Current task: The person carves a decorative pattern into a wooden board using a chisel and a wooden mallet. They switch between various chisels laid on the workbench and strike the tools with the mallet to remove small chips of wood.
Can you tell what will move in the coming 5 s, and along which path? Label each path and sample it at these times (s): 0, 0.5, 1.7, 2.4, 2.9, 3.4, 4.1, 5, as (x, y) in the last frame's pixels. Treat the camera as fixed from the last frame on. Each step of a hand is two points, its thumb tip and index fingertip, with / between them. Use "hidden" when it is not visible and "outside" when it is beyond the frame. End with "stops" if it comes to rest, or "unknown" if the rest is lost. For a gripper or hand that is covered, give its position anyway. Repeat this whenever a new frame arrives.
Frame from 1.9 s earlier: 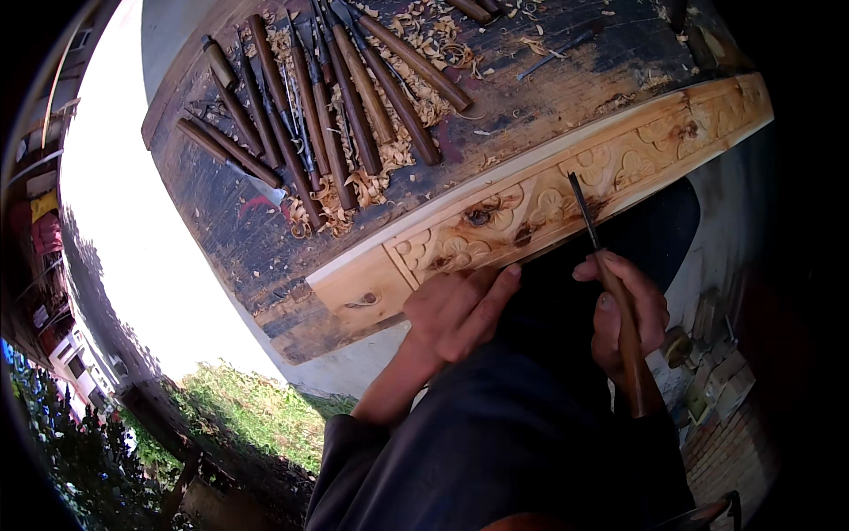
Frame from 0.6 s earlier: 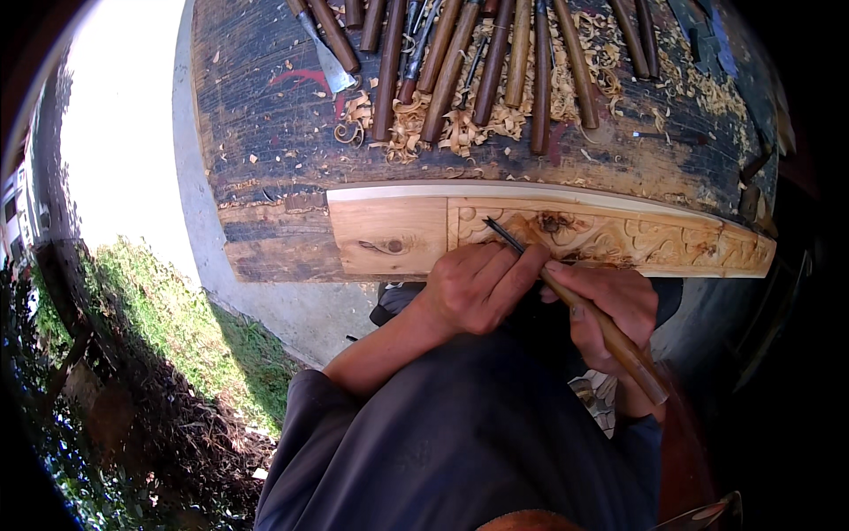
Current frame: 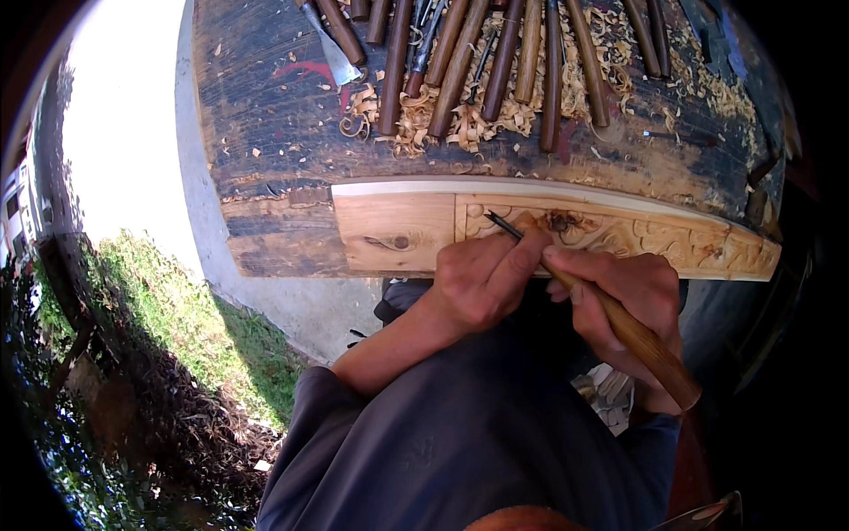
long wooden-handled gouge: (597, 303) (601, 282) (620, 279) (609, 262) (619, 273) (623, 258) (582, 312) (559, 333)
left hand: (521, 258)/(544, 226) (527, 250)/(553, 220) (541, 241)/(561, 218) (552, 247)/(566, 219) (545, 243)/(567, 219) (539, 243)/(552, 210) (531, 278)/(557, 252) (508, 266)/(531, 253)
right hand: (585, 286)/(559, 258) (592, 300)/(574, 257) (609, 268)/(576, 237) (612, 263)/(582, 236) (606, 260)/(581, 239) (605, 244)/(576, 229) (576, 314)/(567, 272) (543, 310)/(539, 273)

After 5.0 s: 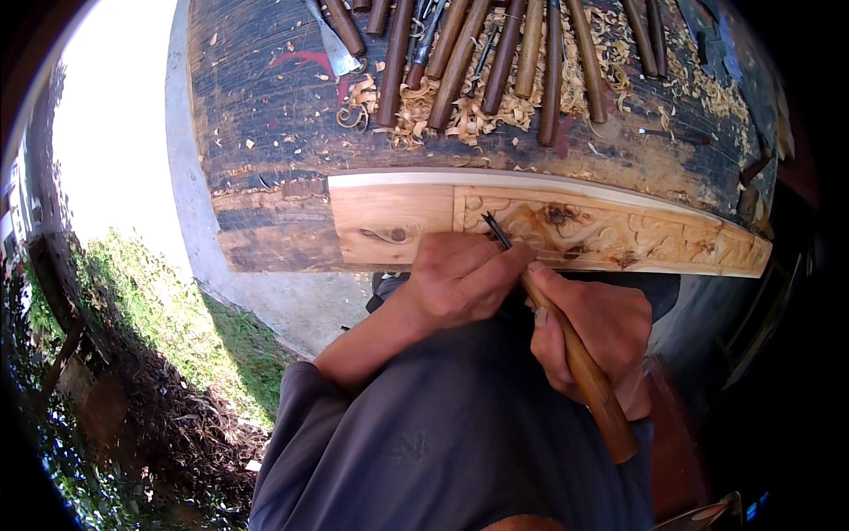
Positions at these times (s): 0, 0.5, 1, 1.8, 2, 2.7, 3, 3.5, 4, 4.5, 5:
long wooden-handled gouge: (560, 325) (569, 303) (556, 313) (575, 290) (563, 313) (556, 325) (559, 317) (602, 297) (700, 90) (661, 12) (573, 341)
left hand: (505, 259)/(530, 245) (508, 260)/(534, 240) (513, 259)/(539, 244) (520, 256)/(547, 235) (517, 267)/(540, 252) (507, 260)/(528, 247) (507, 261)/(534, 247) (507, 252)/(518, 242) (472, 262)/(478, 195) (456, 257)/(453, 177) (521, 286)/(554, 257)
right hand: (543, 302)/(540, 264) (559, 294)/(549, 265) (545, 308)/(546, 276) (567, 293)/(557, 257) (555, 315)/(553, 276) (540, 303)/(540, 270) (552, 299)/(542, 273) (611, 301)/(592, 250) (694, 65)/(675, 33) outside (553, 335)/(581, 304)

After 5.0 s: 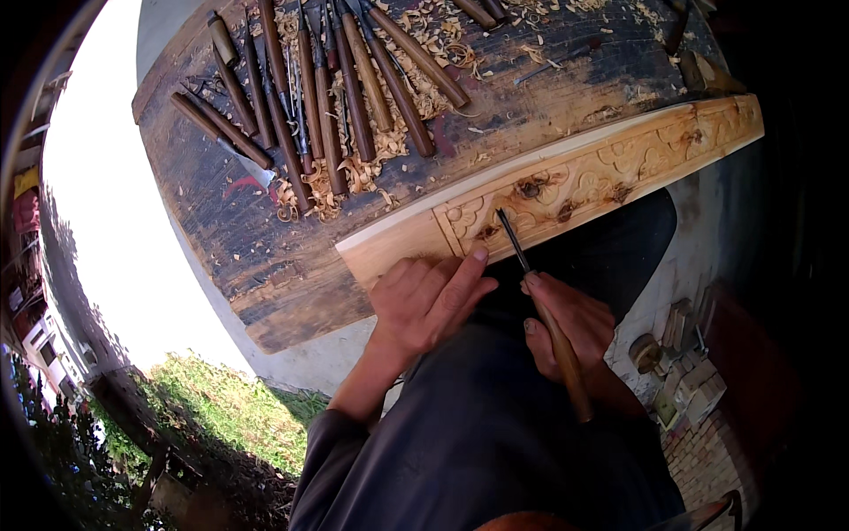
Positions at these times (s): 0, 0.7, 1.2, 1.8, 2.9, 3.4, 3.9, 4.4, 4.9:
long wooden-handled gouge: (547, 313) (532, 314) (532, 318) (529, 309) (531, 319) (527, 321) (523, 307) (510, 332) (498, 345)
left hand: (479, 284)/(481, 245) (476, 289)/(498, 250) (479, 288)/(500, 246) (478, 284)/(497, 242) (480, 287)/(497, 245) (478, 283)/(495, 244) (478, 282)/(496, 242) (470, 286)/(487, 257) (477, 282)/(486, 249)
right hand: (526, 315)/(536, 276) (528, 319)/(514, 284) (527, 315)/(513, 283) (523, 305)/(504, 278) (521, 312)/(508, 282) (519, 310)/(503, 278) (513, 307)/(506, 279) (493, 325)/(499, 295) (474, 331)/(479, 294)

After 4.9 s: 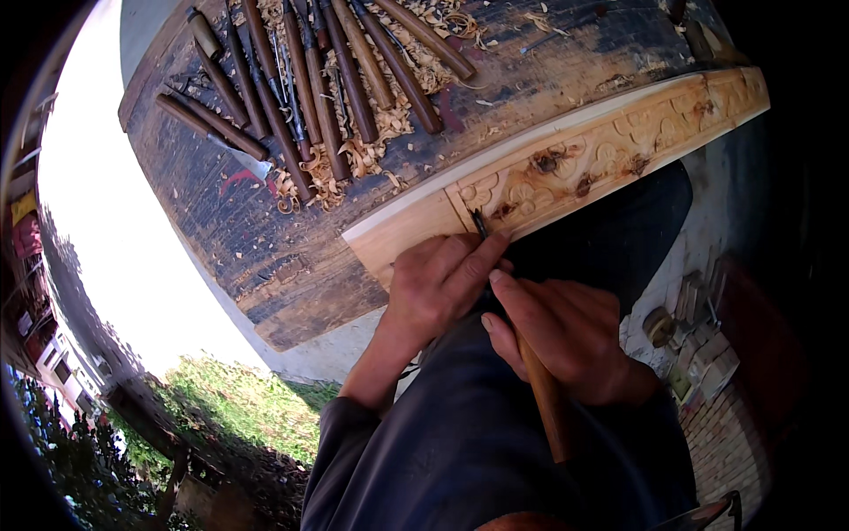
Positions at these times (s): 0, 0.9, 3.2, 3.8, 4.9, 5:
long wooden-handled gouge: (523, 332) (516, 296) (612, 274) (645, 252) (695, 130) (693, 117)
left hand: (495, 264)/(503, 230) (484, 270)/(502, 233) (488, 238)/(466, 201) (555, 278)/(553, 262) (533, 221)/(529, 173) (534, 222)/(533, 177)
right hand: (496, 319)/(500, 279) (503, 291)/(502, 274) (594, 272)/(601, 235) (628, 249)/(639, 216) (674, 107)/(694, 82) (672, 86)/(688, 62)

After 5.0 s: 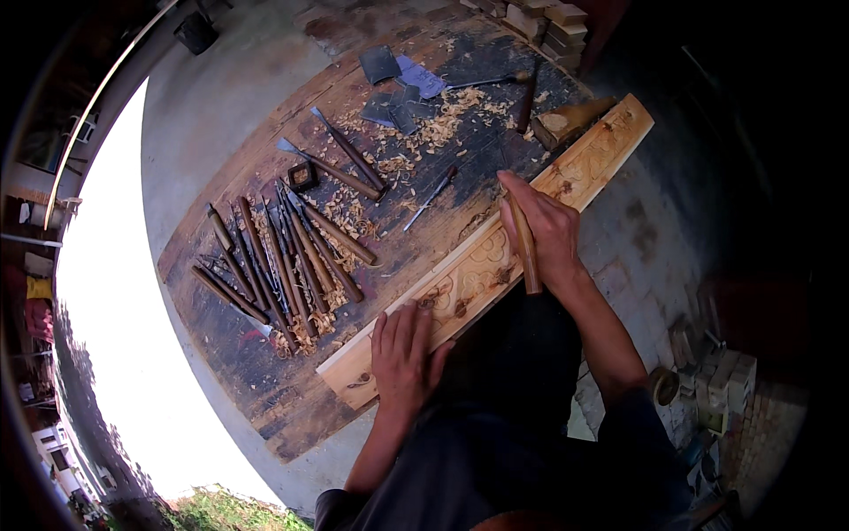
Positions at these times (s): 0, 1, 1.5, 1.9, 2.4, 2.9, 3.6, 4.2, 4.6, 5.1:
carved wooden board: (491, 256) (473, 278) (513, 253) (523, 245) (515, 256) (501, 272) (453, 266) (468, 270) (438, 287) (438, 287)
long wooden-handled gouge: (517, 219) (437, 158) stops
wooden mallet: (568, 122) (568, 122) (568, 122) (568, 122) (568, 122) (568, 122) (568, 122) (568, 118) (591, 99) (609, 280)
left hand: (448, 343)/(430, 313) (402, 386)/(346, 347) (408, 419)/(353, 367) (404, 442)/(365, 387) (321, 452)/(329, 418) (319, 451)/(325, 416) (300, 436)/(263, 395) (378, 377)/(351, 333) (395, 363)/(360, 320) (418, 348)/(379, 302)
right hand: (507, 202)/(509, 176) (545, 198)/(545, 182) (538, 289)/(506, 291) (548, 256)/(509, 245) (525, 294)/(503, 282) (529, 284)/(500, 289) (520, 263)/(522, 264) (561, 120)/(542, 98) (591, 108)/(601, 84) (641, 244)/(589, 234)

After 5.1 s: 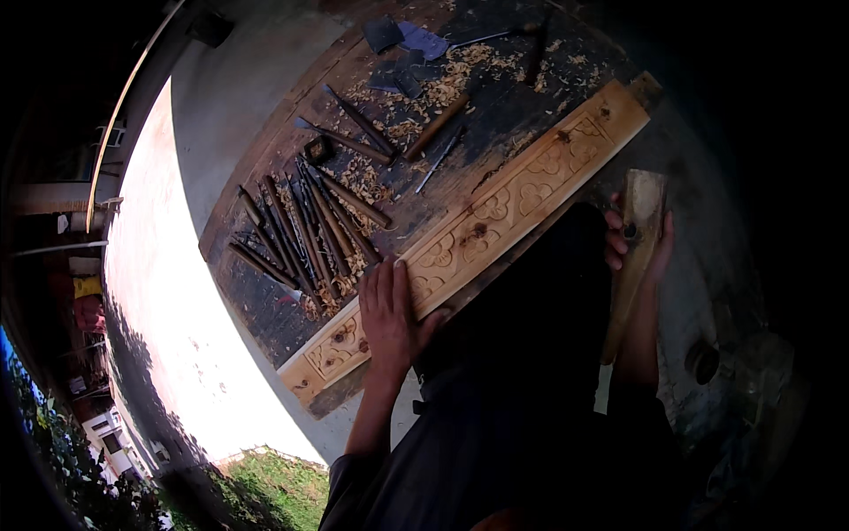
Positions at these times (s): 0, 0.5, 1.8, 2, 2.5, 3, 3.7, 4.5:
wooden mallet: (638, 246) (596, 273) (581, 277) (578, 278) (562, 272) (558, 172) (460, 212) (460, 212)
thin metal chisel: hidden hidden hidden hidden hidden (156, 418) (245, 290) (338, 197)
left hand: (442, 307)/(401, 261) (327, 272)/(323, 266) (304, 224)/(302, 230) (301, 221)/(298, 225) (281, 198)/(280, 177) (194, 457)/(174, 406) outside/(249, 513) (357, 205)/(365, 197)
right hand: (674, 209)/(617, 194) (627, 253)/(563, 251) (610, 260)/(550, 258) (608, 261)/(548, 259) (564, 276)/(538, 253) (554, 187)/(537, 136) (473, 397)/(447, 343) (450, 182)/(436, 177)

